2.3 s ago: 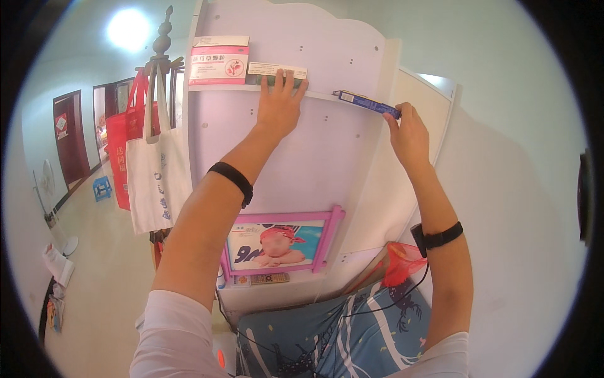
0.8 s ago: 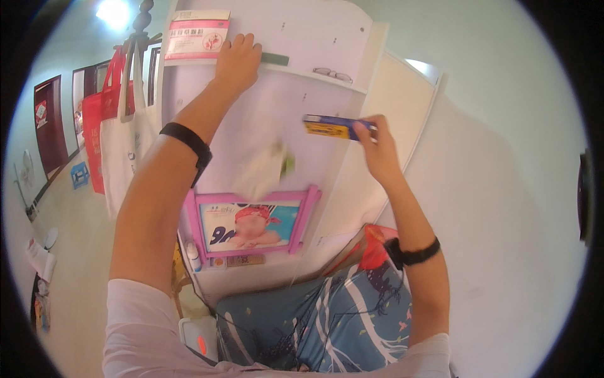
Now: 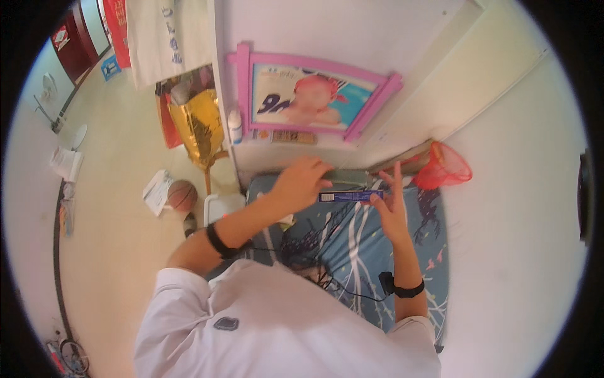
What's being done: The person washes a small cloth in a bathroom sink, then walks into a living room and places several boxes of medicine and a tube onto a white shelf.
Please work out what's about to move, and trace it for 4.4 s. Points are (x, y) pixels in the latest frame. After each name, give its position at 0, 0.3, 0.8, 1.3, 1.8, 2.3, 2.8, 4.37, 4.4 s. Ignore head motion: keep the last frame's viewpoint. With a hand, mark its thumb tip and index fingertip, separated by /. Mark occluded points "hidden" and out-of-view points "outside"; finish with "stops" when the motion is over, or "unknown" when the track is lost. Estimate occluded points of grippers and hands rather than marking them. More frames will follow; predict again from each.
white and green medicine box: (286, 221) (286, 221) (286, 221) (285, 218) (284, 219) (310, 188) outside hidden hidden
dark green medicine box: (344, 178) (343, 237) (342, 237) (375, 247) (431, 256) (425, 258) stops
blue and yellow medicine box: (351, 197) (341, 248) (340, 248) (366, 255) (422, 258) (416, 260) (419, 250) stops
left hand: (330, 185)/(332, 169) (333, 244)/(332, 233) (331, 248)/(336, 237) (276, 227)/(292, 214) (279, 220)/(291, 214) (298, 200)/(304, 179) (366, 10)/outside (332, 277)/(323, 276) (332, 277)/(324, 276)
right hand: (376, 195)/(396, 167) (351, 240)/(359, 224) (350, 243)/(357, 231) (380, 253)/(389, 243) (431, 266)/(434, 262) (425, 270)/(430, 265) (426, 264)/(426, 258) stops

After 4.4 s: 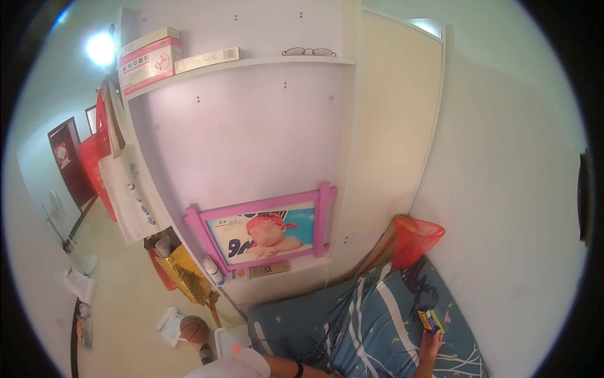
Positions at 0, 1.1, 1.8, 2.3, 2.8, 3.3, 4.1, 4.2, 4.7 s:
dark green medicine box: (434, 319) (260, 209) (165, 61) (214, 46) (192, 51) (137, 62) stops
blue and yellow medicine box: (427, 321) (311, 211) (333, 252) (422, 283) (360, 177) (259, 25) (206, 39) (208, 39) (213, 36)
left hand: (344, 377)/(337, 377) (285, 265)/(291, 246) (196, 81)/(189, 62) (210, 51)/(219, 33) (216, 73)/(212, 47) (213, 328)/(219, 313) (130, 342)/(134, 335) (134, 341)/(137, 332) (134, 353)/(137, 344)
right hand: (440, 332)/(439, 326) (352, 190)/(350, 166) (360, 244)/(358, 194) (450, 292)/(456, 269) (394, 206)/(400, 182) (284, 39)/(288, 26) (203, 66)/(207, 38) (199, 75)/(200, 46) (198, 79)/(202, 43)

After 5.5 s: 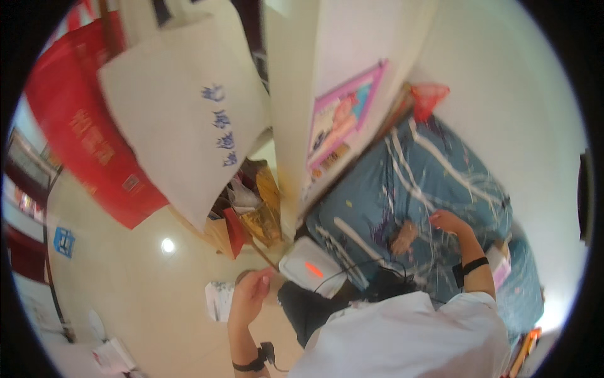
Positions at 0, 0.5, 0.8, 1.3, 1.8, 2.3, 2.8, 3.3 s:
left hand: (269, 278)/(271, 271) (316, 261)/(321, 257) (360, 283)/(361, 279) (304, 337)/(304, 337) (266, 355)/(257, 361) outside outside (160, 367)/(166, 370)
right hand: (429, 222)/(429, 217) (458, 330)/(455, 332) (424, 377)/outside outside (396, 357)/(396, 362) (293, 307)/(305, 304) (209, 297)/(217, 293) (231, 291)/(236, 288)

